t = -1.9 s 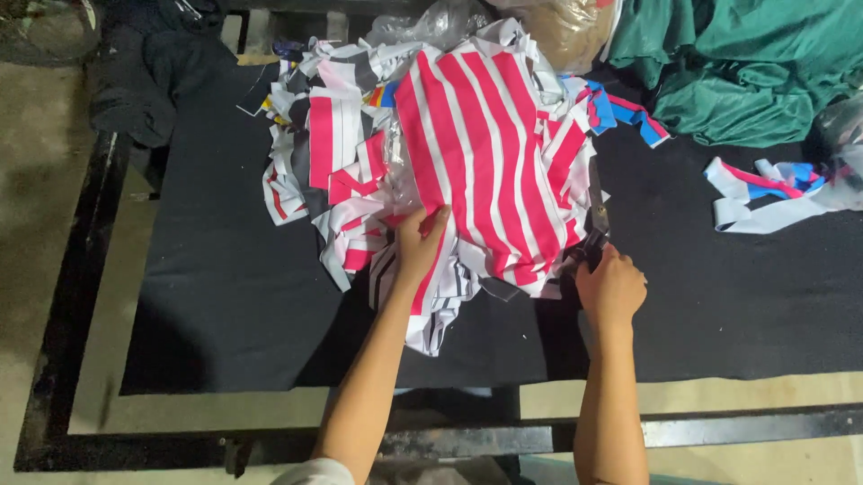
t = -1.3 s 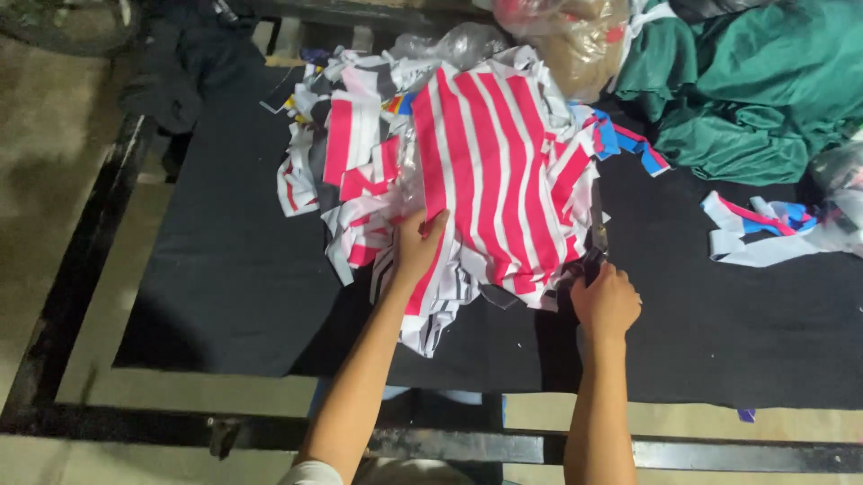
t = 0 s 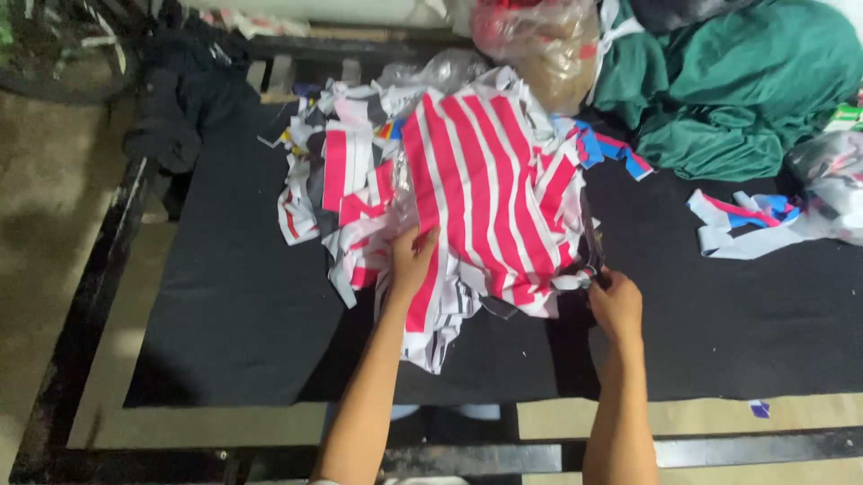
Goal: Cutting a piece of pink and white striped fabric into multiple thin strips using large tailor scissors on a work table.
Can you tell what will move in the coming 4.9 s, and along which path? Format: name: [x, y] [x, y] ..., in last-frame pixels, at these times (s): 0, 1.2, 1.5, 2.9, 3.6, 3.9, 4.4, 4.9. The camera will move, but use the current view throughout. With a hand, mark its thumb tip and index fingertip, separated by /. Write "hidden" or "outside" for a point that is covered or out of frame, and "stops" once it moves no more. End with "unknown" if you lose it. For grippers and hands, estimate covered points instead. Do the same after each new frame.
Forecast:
large tailor scissors: [595, 256] [490, 323] [480, 316] [476, 287] [479, 295] [478, 298] [463, 274] [462, 280]
left hand: [438, 225]/[438, 233] [433, 216]/[440, 231] [433, 219]/[442, 215] [434, 215]/[435, 207] [438, 215]/[441, 226] [443, 219]/[442, 228] [445, 215]/[434, 217] [442, 216]/[447, 223]
right hand: [592, 275]/[599, 274] [523, 376]/[485, 379] [506, 372]/[481, 378] [481, 326]/[474, 333] [487, 348]/[480, 348] [487, 351]/[477, 347] [471, 305]/[463, 322] [469, 329]/[460, 335]

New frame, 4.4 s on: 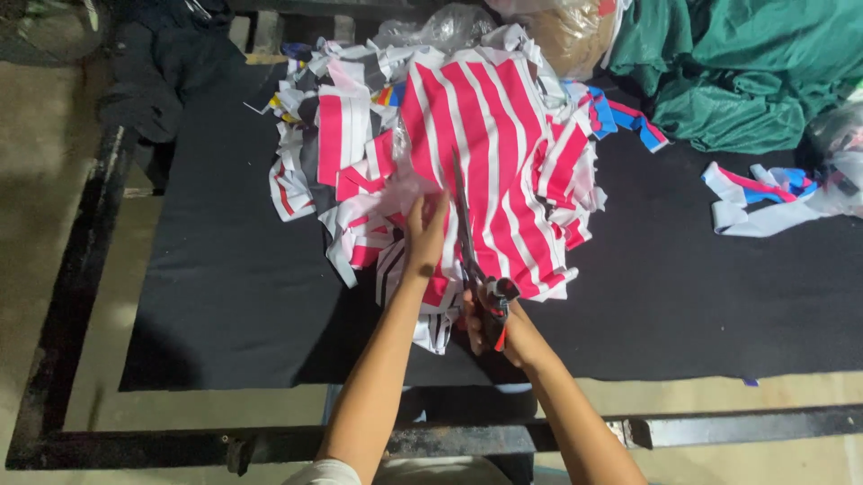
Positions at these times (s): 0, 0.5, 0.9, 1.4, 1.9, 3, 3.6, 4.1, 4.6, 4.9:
left hand: [451, 193]/[438, 194] [447, 194]/[451, 200] [448, 197]/[456, 204] [446, 202]/[457, 200] [447, 202]/[454, 195] [445, 208]/[454, 204] [448, 206]/[457, 204] [446, 204]/[458, 205] [446, 208]/[458, 209] [447, 210]/[456, 218]
right hand: [477, 289]/[468, 305] [476, 314]/[465, 319] [475, 319]/[464, 317] [479, 317]/[463, 314] [478, 313]/[466, 316] stops

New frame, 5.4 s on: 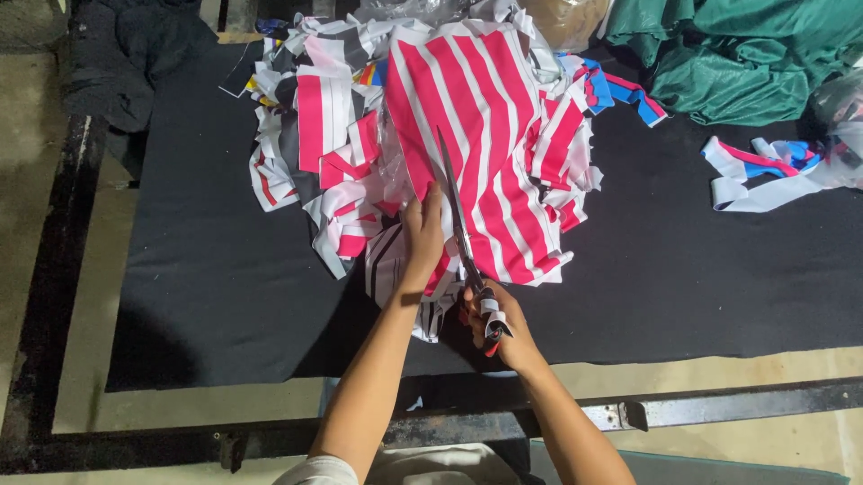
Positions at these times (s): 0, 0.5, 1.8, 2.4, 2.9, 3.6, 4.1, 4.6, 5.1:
large tailor scissors: [464, 245] [462, 243] [461, 240] [461, 241] [459, 239] [462, 242] [461, 242] [546, 299] [635, 227]
left hand: [435, 198]/[447, 209] [431, 195]/[443, 201] [432, 194]/[440, 192] [432, 196]/[441, 198] [432, 203]/[439, 202] [430, 201]/[440, 202] [432, 202]/[442, 206] [409, 187]/[405, 189] [425, 196]/[422, 208]
right hand: [472, 306]/[465, 297] [475, 301]/[469, 296] [475, 294]/[467, 293] [471, 288]/[466, 295] [473, 289]/[462, 293] [475, 291]/[465, 298] [475, 288]/[471, 299] [581, 347]/[562, 318] [619, 260]/[636, 254]

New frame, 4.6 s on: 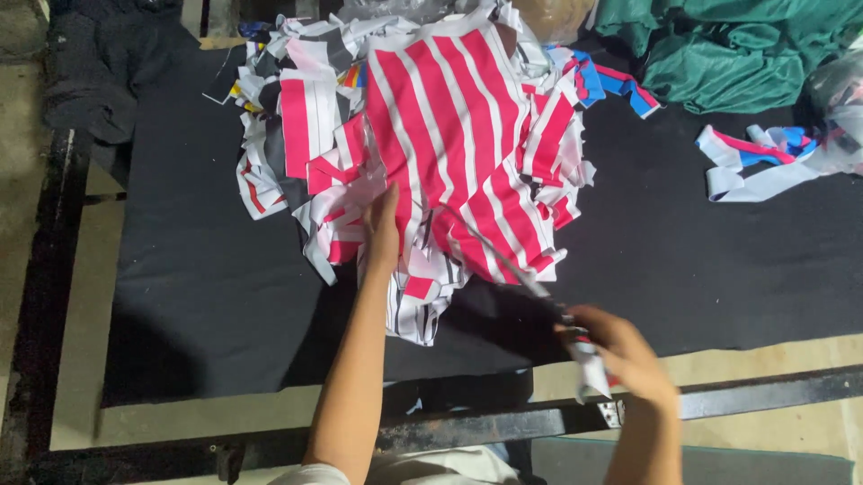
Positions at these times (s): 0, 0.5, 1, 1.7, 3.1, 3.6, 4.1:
pink and white striped fabric piece: [456, 156] [453, 155] [453, 158] [479, 124] [446, 157] [452, 183] [465, 212]
large tailor scissors: [542, 295] [631, 218] stops
left hand: [398, 187]/[396, 188] [415, 195]/[413, 207] [424, 216]/[414, 208] [393, 46]/[391, 51] [420, 192]/[418, 204] [396, 196]/[386, 192] [410, 205]/[389, 191]
right hand: [578, 343]/[558, 313] [616, 252]/[633, 245] [522, 275]/[523, 251] [610, 48]/[595, 37] [504, 224]/[502, 209] [500, 242]/[499, 233] [507, 274]/[511, 276]

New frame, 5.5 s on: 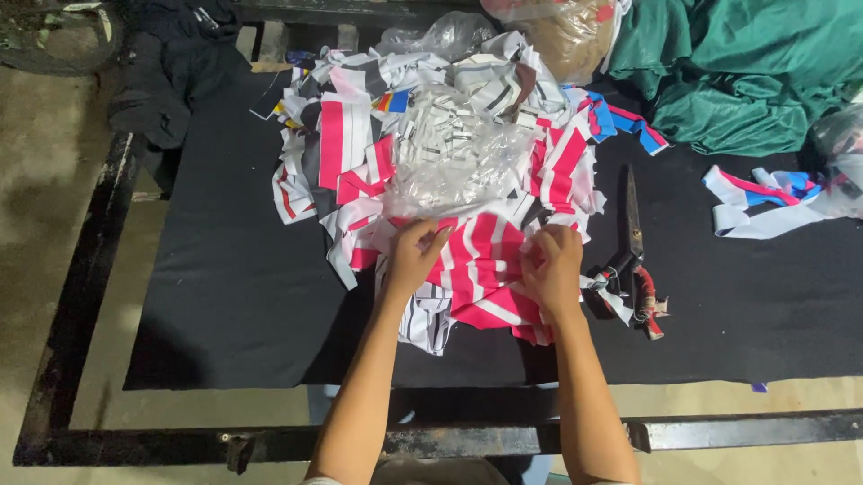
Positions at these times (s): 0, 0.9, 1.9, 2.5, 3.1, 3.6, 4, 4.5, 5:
pink and white striped fabric piece: [485, 267] [503, 199] [508, 191] [503, 201] [510, 216] [503, 212] [501, 219] [499, 219] [496, 213]
large tailor scissors: [636, 249] [636, 249] [636, 249] [636, 249] [636, 250] [632, 252] [626, 252] [680, 215] [626, 218]
left hand: [451, 232]/[440, 236] [429, 210]/[412, 192] [462, 230]/[446, 203] [450, 229]/[437, 204] [452, 231]/[434, 203] [450, 229]/[440, 231] [441, 224]/[437, 224] [456, 235]/[446, 251] [456, 237]/[442, 255]
right hand: [523, 255]/[529, 241] [574, 209]/[605, 186] [583, 254]/[613, 248] [581, 257]/[609, 254] [621, 272]/[634, 273] [615, 283]/[626, 289] [607, 278]/[611, 283] [618, 256]/[637, 254] [556, 247]/[583, 253]

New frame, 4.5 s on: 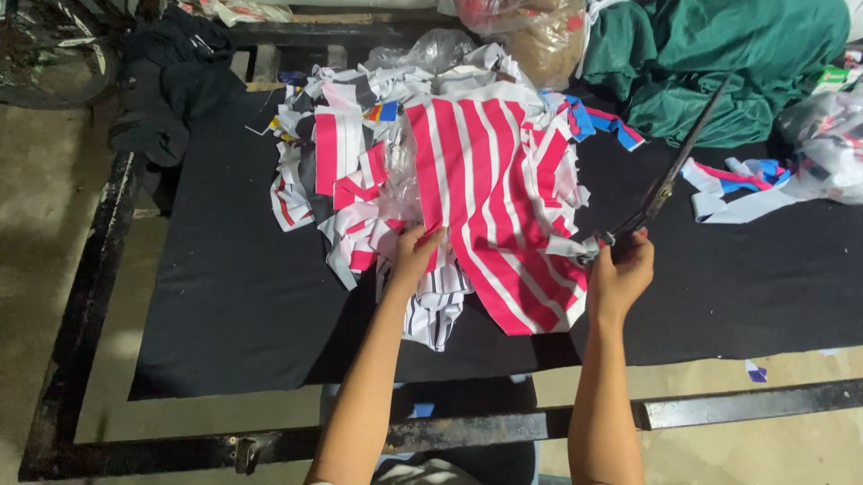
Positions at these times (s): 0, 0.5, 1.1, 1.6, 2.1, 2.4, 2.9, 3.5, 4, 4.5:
large tailor scissors: [657, 199] [606, 203] [498, 298] [477, 313] [469, 305] [470, 314] [461, 310] [465, 302] [460, 295] [458, 286]
left hand: [449, 230]/[440, 247] [450, 235]/[437, 253] [442, 223]/[435, 242] [436, 221]/[440, 233] [440, 224]/[434, 210] [435, 223]/[435, 227] [434, 224]/[432, 218] [436, 222]/[436, 221] [435, 224]/[425, 217] [439, 232]/[442, 232]
right hand: [603, 243]/[621, 240] [544, 235]/[570, 240] [538, 338]/[532, 336] [496, 356]/[479, 376] [483, 345]/[466, 355] [483, 364]/[469, 371] [475, 363]/[458, 371] [468, 353]/[467, 357] [462, 345]/[461, 351] [454, 330]/[453, 346]

